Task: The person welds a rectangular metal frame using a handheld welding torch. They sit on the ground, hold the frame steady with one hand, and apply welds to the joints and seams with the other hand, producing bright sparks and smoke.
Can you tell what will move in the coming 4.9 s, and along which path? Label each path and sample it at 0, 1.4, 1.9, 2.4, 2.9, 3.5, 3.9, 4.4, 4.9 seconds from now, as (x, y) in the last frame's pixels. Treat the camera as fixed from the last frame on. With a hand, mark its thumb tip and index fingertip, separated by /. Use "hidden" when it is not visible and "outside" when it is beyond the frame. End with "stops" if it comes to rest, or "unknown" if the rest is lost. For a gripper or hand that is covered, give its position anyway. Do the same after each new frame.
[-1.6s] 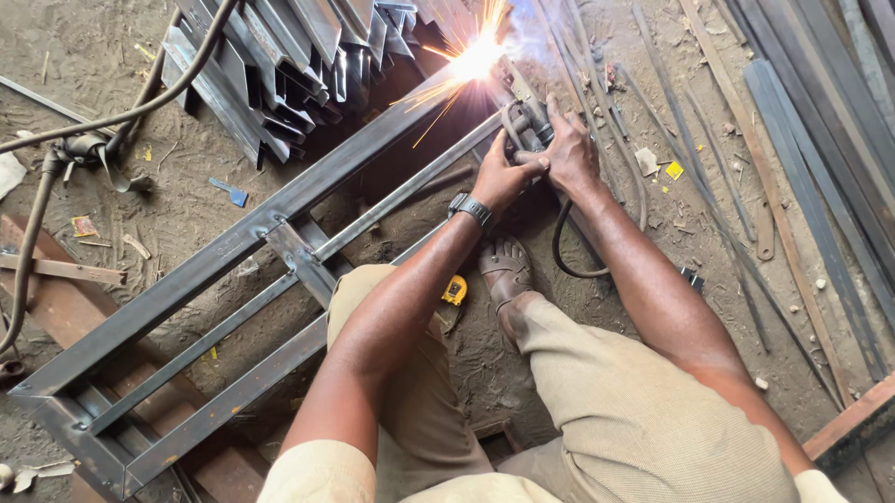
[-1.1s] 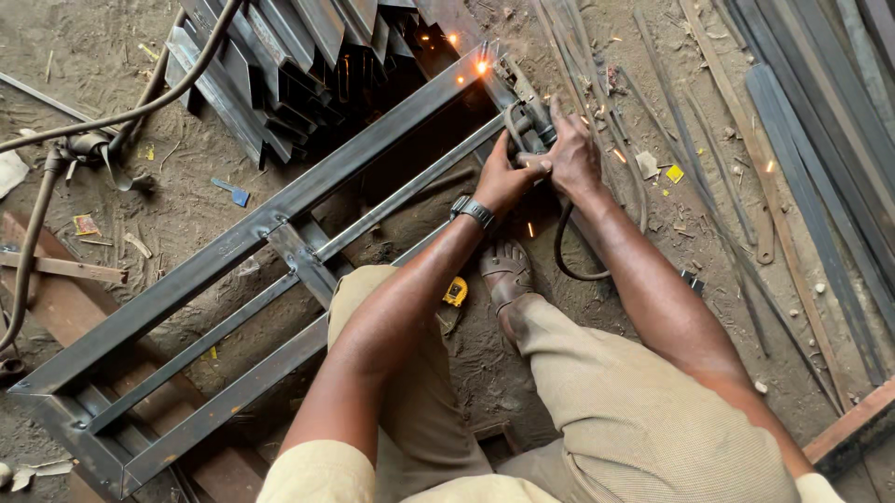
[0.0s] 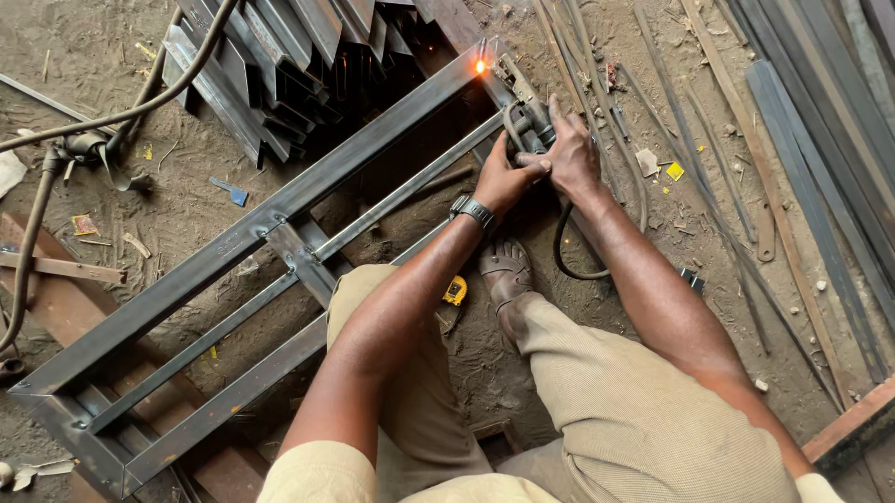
welding electrode holder with cable: (531, 108) (587, 59) (449, 9) (429, 93) (434, 117) (438, 115) (442, 114) stops
left hand: (547, 164)/(517, 126) (575, 199)/(561, 129) (411, 149)/(384, 129) (436, 116)/(414, 108) (448, 136)/(457, 139) (453, 131)/(449, 129) (454, 129)/(457, 129) (453, 120)/(458, 122) (453, 123)/(456, 121)
right hand: (520, 162)/(558, 98) (618, 126)/(626, 43) (466, 69)/outside (442, 131)/(449, 69) (454, 156)/(453, 108) (454, 156)/(458, 107) (455, 155)/(460, 106) (451, 153)/(454, 121) (457, 148)/(458, 100)

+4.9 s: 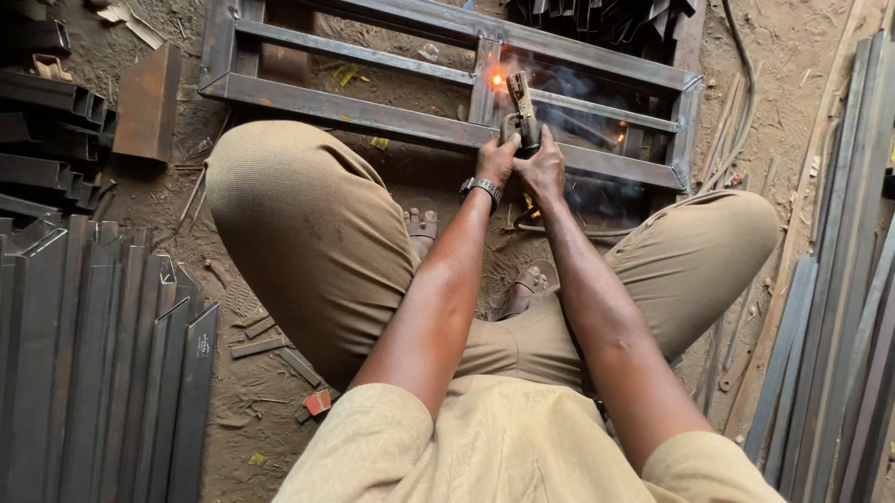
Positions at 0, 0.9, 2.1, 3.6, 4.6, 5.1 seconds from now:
welding electrode holder with cable: (524, 115) (524, 116) (525, 123) (524, 123) (523, 125) (543, 91)
left hand: (517, 136)/(518, 139) (516, 137)/(517, 144) (517, 142)/(516, 150) (515, 143)/(516, 151) (517, 142)/(517, 150) (534, 115)/(530, 117)
right hand: (509, 149)/(543, 123) (505, 149)/(540, 128) (505, 157)/(545, 133) (505, 158)/(542, 134) (506, 161)/(547, 133) (528, 134)/(559, 110)

